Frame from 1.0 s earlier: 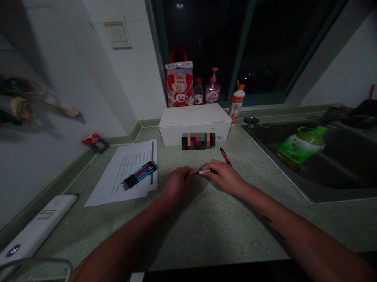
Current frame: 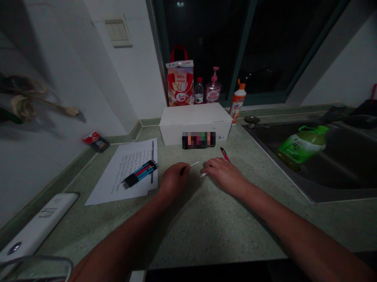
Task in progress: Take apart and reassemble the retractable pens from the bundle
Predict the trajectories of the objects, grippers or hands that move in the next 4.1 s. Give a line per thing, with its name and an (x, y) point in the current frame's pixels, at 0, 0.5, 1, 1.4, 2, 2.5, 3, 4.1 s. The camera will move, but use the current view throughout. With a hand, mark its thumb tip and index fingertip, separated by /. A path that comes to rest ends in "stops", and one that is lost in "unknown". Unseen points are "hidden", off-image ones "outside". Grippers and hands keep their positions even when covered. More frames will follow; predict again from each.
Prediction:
black pen grip section: (183, 170) (184, 170) (190, 174) (190, 174) (189, 176) (190, 176) (199, 169) (204, 170)
thin white ink refill: (194, 164) (195, 165) (198, 172) (200, 174) (206, 178) (203, 181) stops
left hand: (188, 167)/(190, 170) (188, 168)/(191, 170) (194, 173)/(197, 174) (193, 175)/(196, 171) (192, 177)/(193, 177) (197, 175)/(198, 173) (195, 171)/(197, 171) (194, 173)/(196, 174)
right hand: (207, 174)/(202, 174) (204, 172)/(199, 170) (203, 172)/(200, 170) (208, 171)/(208, 174) (217, 175)/(216, 178) (205, 179)/(202, 175) (205, 170)/(205, 173) (202, 173)/(201, 171)

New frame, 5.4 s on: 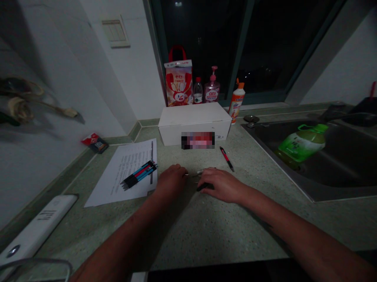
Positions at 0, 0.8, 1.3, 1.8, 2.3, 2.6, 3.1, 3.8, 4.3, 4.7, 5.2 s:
black pen grip section: (204, 186) (202, 174) (203, 173) (204, 173) (199, 171) (199, 172) (203, 172) (199, 173) (209, 192) stops
left hand: (184, 176)/(186, 178) (192, 176)/(194, 176) (195, 174)/(194, 175) (196, 175)/(197, 174) (195, 174)/(197, 173) (195, 173)/(197, 172) (196, 173)/(196, 172) (195, 174)/(197, 173) (201, 192)/(203, 190) (193, 176)/(195, 178) (189, 179)/(190, 181)
right hand: (202, 191)/(198, 189) (204, 178)/(202, 175) (202, 175)/(202, 174) (202, 176)/(199, 173) (202, 174)/(200, 173) (202, 174)/(201, 174) (201, 175)/(201, 173) (202, 174)/(201, 176) (207, 174)/(206, 176) (206, 176)/(205, 176) (209, 179)/(208, 180)

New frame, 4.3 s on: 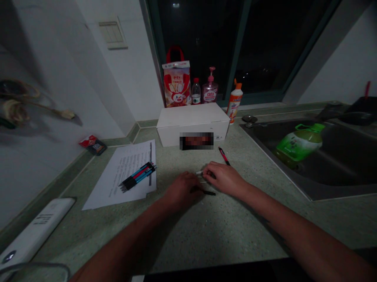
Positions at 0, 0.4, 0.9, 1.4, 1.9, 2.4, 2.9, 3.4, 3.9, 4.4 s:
white retractable pen barrel: (200, 172) (200, 173) (202, 172) (201, 172) (201, 172) (204, 171) (205, 172) (202, 167) (208, 161) (207, 162)
thin white ink refill: (203, 183) (203, 183) (203, 183) (199, 183) (199, 181) (205, 182) (205, 181) (205, 182) (204, 177) (194, 164)
left hand: (200, 193)/(202, 191) (192, 177)/(194, 179) (188, 179)/(189, 182) (188, 181)/(189, 184) (188, 180)/(190, 183) (194, 178)/(196, 178) (192, 175)/(195, 176) (192, 173)/(193, 173) (189, 176)/(192, 178) (184, 165)/(186, 167)
right hand: (206, 175)/(205, 177) (205, 177)/(204, 177) (208, 180)/(207, 181) (208, 181)/(208, 183) (207, 181)/(206, 181) (205, 174)/(203, 170) (209, 173)/(209, 173) (206, 170)/(203, 168) (210, 162)/(208, 162) (211, 162)/(206, 162)

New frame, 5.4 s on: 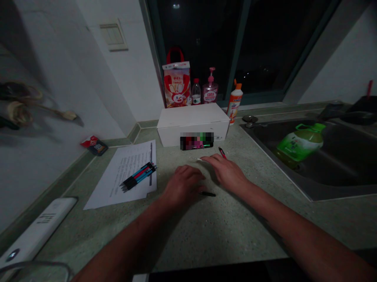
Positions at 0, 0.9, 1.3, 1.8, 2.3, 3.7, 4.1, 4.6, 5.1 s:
white retractable pen barrel: (200, 160) (200, 162) (201, 170) (202, 171) (200, 170) (202, 170) (198, 169) stops
black pen grip section: (208, 193) (185, 163) (190, 170) (191, 171) (186, 171) (186, 172) (184, 171) (184, 169) (185, 167)
left hand: (204, 187)/(204, 180) (182, 165)/(186, 164) (188, 170)/(192, 171) (188, 173)/(193, 173) (191, 172)/(190, 165) (192, 171)/(193, 171) (191, 171)/(192, 169) (189, 169)/(190, 164) (187, 167)/(186, 167)
right hand: (216, 169)/(200, 159) (218, 169)/(200, 162) (206, 170)/(199, 171) (206, 171)/(198, 172) (205, 171)/(198, 171) (204, 175)/(200, 170) (205, 169)/(202, 169) stops

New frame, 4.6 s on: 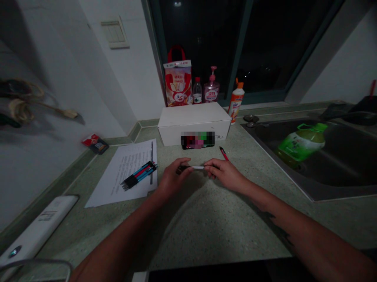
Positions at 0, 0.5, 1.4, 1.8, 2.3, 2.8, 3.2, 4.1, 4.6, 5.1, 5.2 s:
white retractable pen barrel: (199, 168) (200, 166) (200, 166) (200, 166) (202, 164) (205, 165) (205, 165) (226, 152) (225, 154) stops
black pen grip section: (185, 168) (186, 166) (187, 166) (187, 166) (186, 169) (192, 174) (193, 174) hidden hidden hidden hidden
left hand: (190, 168)/(191, 163) (188, 166)/(187, 166) (188, 165)/(187, 166) (187, 166)/(188, 166) (190, 171)/(191, 168) (197, 177)/(196, 175) (196, 177)/(196, 174) (192, 170)/(192, 167) (163, 163)/(162, 162) (149, 167)/(149, 170) (148, 169)/(149, 171)
right hand: (205, 168)/(203, 170) (207, 167)/(203, 167) (207, 165)/(204, 166) (207, 165)/(204, 166) (208, 160)/(207, 161) (209, 158)/(206, 149) (208, 157)/(207, 147) (222, 155)/(226, 150) (226, 158)/(227, 155) stops

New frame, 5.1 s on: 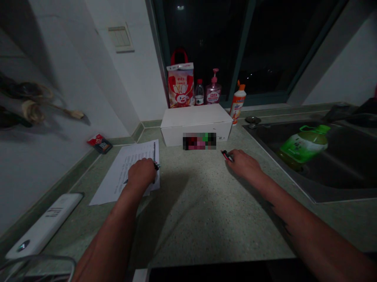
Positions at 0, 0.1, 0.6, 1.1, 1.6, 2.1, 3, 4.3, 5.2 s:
blue retractable pen: hidden hidden (184, 163) (199, 168) (200, 169) (200, 171) (201, 173) (204, 172) (204, 174)
left hand: (151, 167)/(152, 170) (150, 168)/(152, 170) (181, 166)/(182, 164) (189, 172)/(192, 169) (190, 169)/(193, 170) (195, 173)/(197, 173) (196, 175)/(201, 175) (195, 169)/(199, 175) (187, 168)/(190, 169)
right hand: (228, 159)/(229, 156) (228, 159)/(229, 156) (210, 164)/(208, 160) (209, 167)/(208, 169) (206, 172)/(201, 170) (204, 172)/(203, 174) (204, 174)/(203, 176) (205, 173)/(202, 173) (208, 174)/(202, 173)

